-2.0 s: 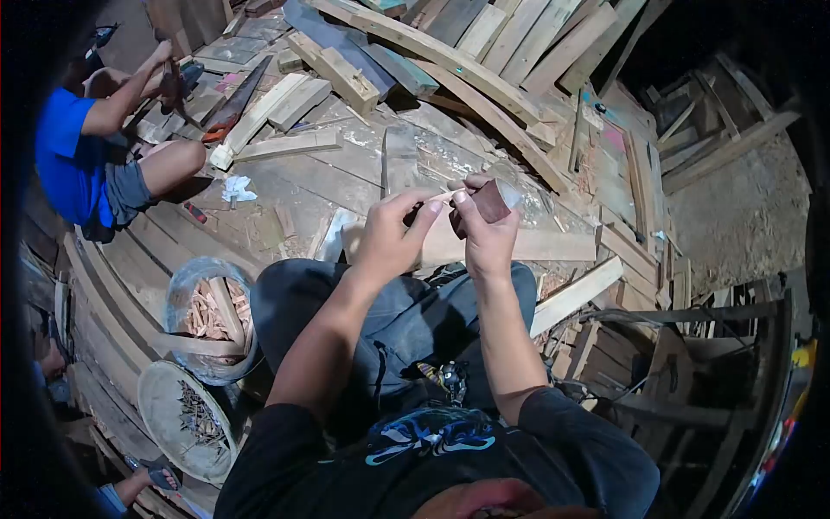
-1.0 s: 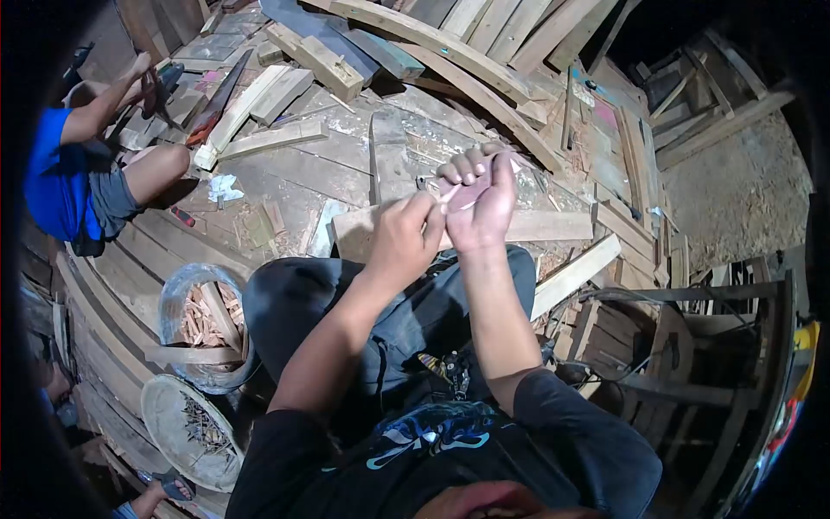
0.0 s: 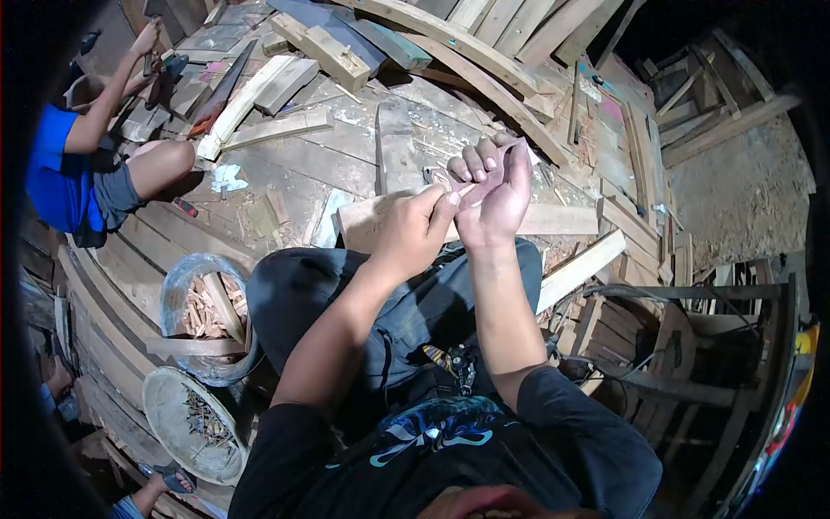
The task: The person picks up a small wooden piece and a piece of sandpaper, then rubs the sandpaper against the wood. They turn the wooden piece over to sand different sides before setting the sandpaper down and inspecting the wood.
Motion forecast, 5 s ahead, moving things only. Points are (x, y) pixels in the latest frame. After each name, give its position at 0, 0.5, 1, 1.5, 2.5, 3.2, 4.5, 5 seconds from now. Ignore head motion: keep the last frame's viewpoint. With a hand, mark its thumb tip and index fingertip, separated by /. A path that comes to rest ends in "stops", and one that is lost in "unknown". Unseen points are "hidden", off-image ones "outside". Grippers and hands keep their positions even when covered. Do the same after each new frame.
reddish sandpaper piece: (485, 175) (480, 177) (487, 178) (497, 187) hidden (528, 195) (521, 204) (449, 239)
small thin wooden peg: (463, 192) (451, 187) (457, 187) (463, 193) (468, 228) (472, 201) (479, 224) (418, 184)
left hand: (456, 195)/(445, 207) (450, 193)/(439, 207) (453, 194)/(437, 214) (458, 201)/(442, 220) (486, 231)/(467, 229) (469, 206)/(458, 226) (471, 227)/(456, 243) (417, 189)/(410, 183)
right hand: (526, 143)/(504, 143) (522, 141)/(502, 139) (525, 142)/(504, 141) (531, 145)/(511, 146) (748, 438)/(753, 414) (537, 162)/(519, 158) (537, 171)/(519, 168) (449, 215)/(445, 213)

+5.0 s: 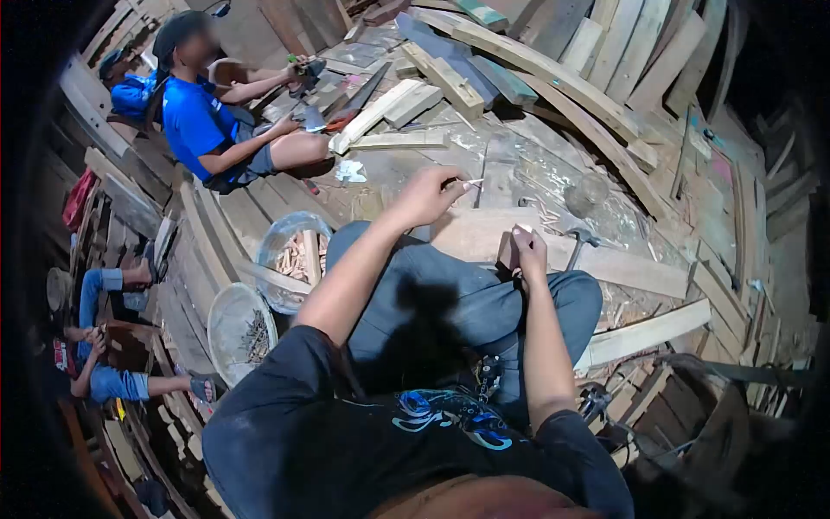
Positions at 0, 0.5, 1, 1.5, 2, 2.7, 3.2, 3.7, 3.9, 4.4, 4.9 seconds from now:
reddish sandpaper piece: (508, 250) (499, 246) (506, 232) (506, 232) (506, 232) (495, 250) (486, 189) (463, 176) (473, 174) (473, 177) (463, 183)
small thin wooden peg: (469, 184) hidden hidden hidden hidden (480, 205) (480, 191) (474, 183) (478, 192) (475, 197) (475, 201)
left hand: (467, 186)/(465, 183) (462, 219)/(458, 215) (479, 209)/(476, 207) (488, 215)/(488, 213) (480, 210)/(478, 209) (476, 210)/(478, 202) (472, 195)/(480, 186) (463, 195)/(475, 184) (469, 205)/(480, 193) (468, 203)/(456, 191) (468, 200)/(456, 190)
right hand: (516, 231)/(515, 231) (507, 247)/(521, 229) (594, 227)/(603, 211) (481, 241)/(481, 230) (514, 226)/(514, 223) (503, 255)/(513, 243) (498, 204)/(501, 193) (494, 183)/(482, 167) (501, 181)/(484, 165) (501, 182)/(486, 165) (496, 188)/(482, 172)

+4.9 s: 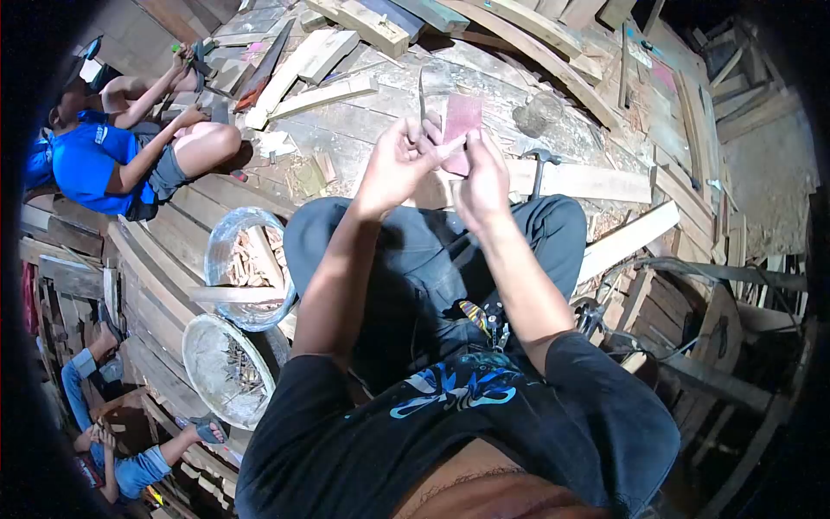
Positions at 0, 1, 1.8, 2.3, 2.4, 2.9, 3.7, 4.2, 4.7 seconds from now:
reddish sandpaper piece: (460, 131) (490, 128) (520, 120) (521, 130) (521, 131) (519, 138) (514, 146) (508, 134) (516, 127)
small thin wooden peg: (453, 145) (459, 153) (457, 143) (469, 143) (468, 144) (464, 143) (430, 143) (463, 151) (463, 154)
left hand: (444, 147)/(426, 137) (448, 159)/(426, 145) (450, 157)/(429, 143) (454, 156)/(451, 156) (451, 152)/(450, 153) (450, 153)/(450, 139) (443, 149)/(441, 141) (456, 154)/(455, 150) (458, 160)/(455, 159)
right hand: (479, 127)/(454, 111) (498, 128)/(476, 105) (521, 121)/(509, 103) (492, 134)/(497, 124) (492, 137)/(496, 127) (487, 146)/(496, 132) (489, 150)/(488, 136) (506, 130)/(494, 108) (510, 127)/(500, 110)

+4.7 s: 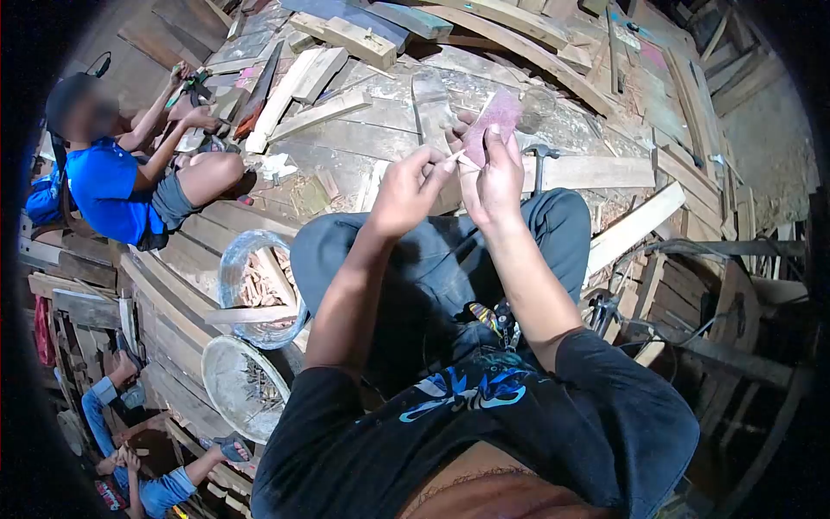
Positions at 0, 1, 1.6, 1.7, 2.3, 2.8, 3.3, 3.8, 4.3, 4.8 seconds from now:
reddish sandpaper piece: (493, 126) (480, 136) (481, 136) (488, 132) (490, 134) (483, 133) (498, 134) (465, 162) (473, 159) (473, 159)
small thin wooden peg: (453, 158) (453, 155) (454, 157) (455, 157) (457, 158) (449, 157) (425, 145) (418, 139) (447, 170) (447, 165)
left hand: (448, 165)/(446, 164) (442, 159)/(437, 161) (441, 162)/(440, 160) (441, 164)/(441, 161) (444, 165)/(442, 162) (440, 163)/(440, 158) (427, 152)/(424, 141) (419, 150)/(417, 136) (445, 175)/(456, 163) (440, 168)/(443, 157)
right hand: (495, 126)/(483, 111) (486, 133)/(471, 120) (484, 136)/(470, 122) (493, 131)/(478, 117) (488, 134)/(475, 121) (487, 132)/(472, 119) (502, 133)/(490, 125) (472, 176)/(481, 153) (458, 172)/(450, 169) (458, 171)/(460, 163)

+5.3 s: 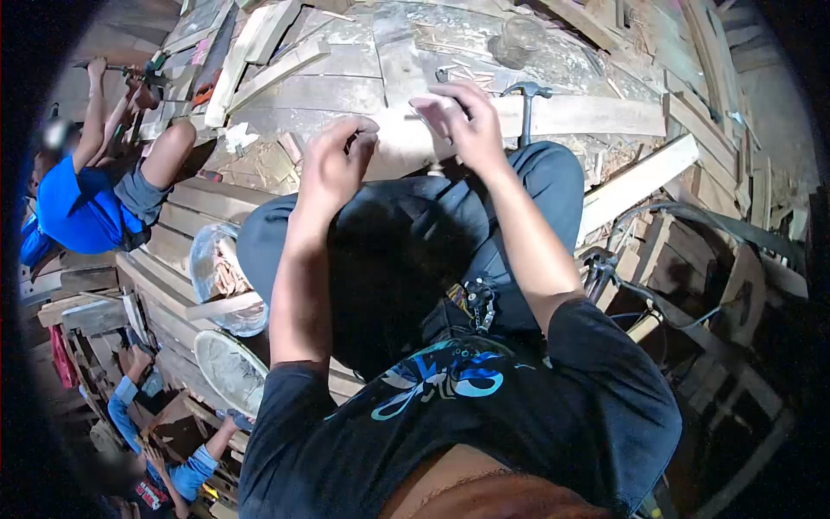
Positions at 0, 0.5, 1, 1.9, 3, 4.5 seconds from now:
reddish sandpaper piece: (434, 121) (434, 121) (434, 121) (434, 121) (418, 126) (430, 101)
small thin wooden peg: (416, 117) (477, 62) hidden hidden hidden hidden
small thin wooden peg: hidden hidden hidden (475, 60) (333, 121) (398, 145)
left hand: (373, 137)/(372, 129) (379, 142)/(379, 134) (383, 137)/(382, 129) (380, 135)/(380, 124) (322, 131)/(337, 111) (384, 154)/(378, 157)
right hand: (445, 104)/(435, 92) (483, 59)/(483, 54) (476, 74)/(472, 70) (471, 60)/(473, 54) (424, 140)/(427, 128) (473, 87)/(420, 62)

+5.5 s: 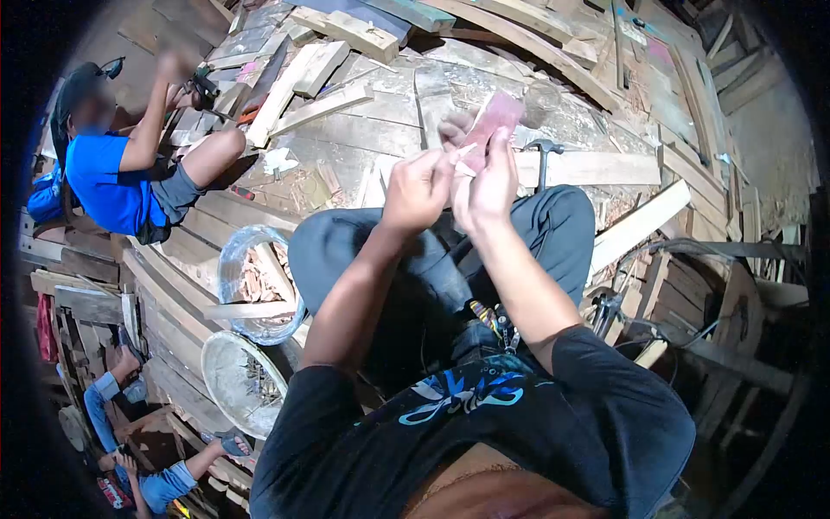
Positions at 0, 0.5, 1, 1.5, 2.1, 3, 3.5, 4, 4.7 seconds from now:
reddish sandpaper piece: (489, 131) (496, 132) (503, 151) (514, 146) (500, 140) (506, 175) (503, 177) (499, 177) (496, 169)
small thin wooden peg: (462, 152) (472, 159) (476, 171) (486, 172) (478, 162) (496, 194) (494, 195) (492, 198) (487, 184)
left hand: (450, 160)/(448, 166) (464, 170)/(458, 169) (475, 181)/(462, 184) (474, 177)/(467, 180) (471, 171)/(462, 182) (497, 201)/(484, 207) (494, 202)/(481, 212) (491, 204)/(479, 215) (488, 190)/(476, 199)
right hand: (510, 128)/(472, 112) (515, 133)/(482, 118) (518, 149)/(487, 132) (527, 142)/(501, 125) (514, 139)/(485, 126) (513, 177)/(491, 165) (511, 178)/(488, 169) (507, 175)/(484, 164) (503, 171)/(479, 162)

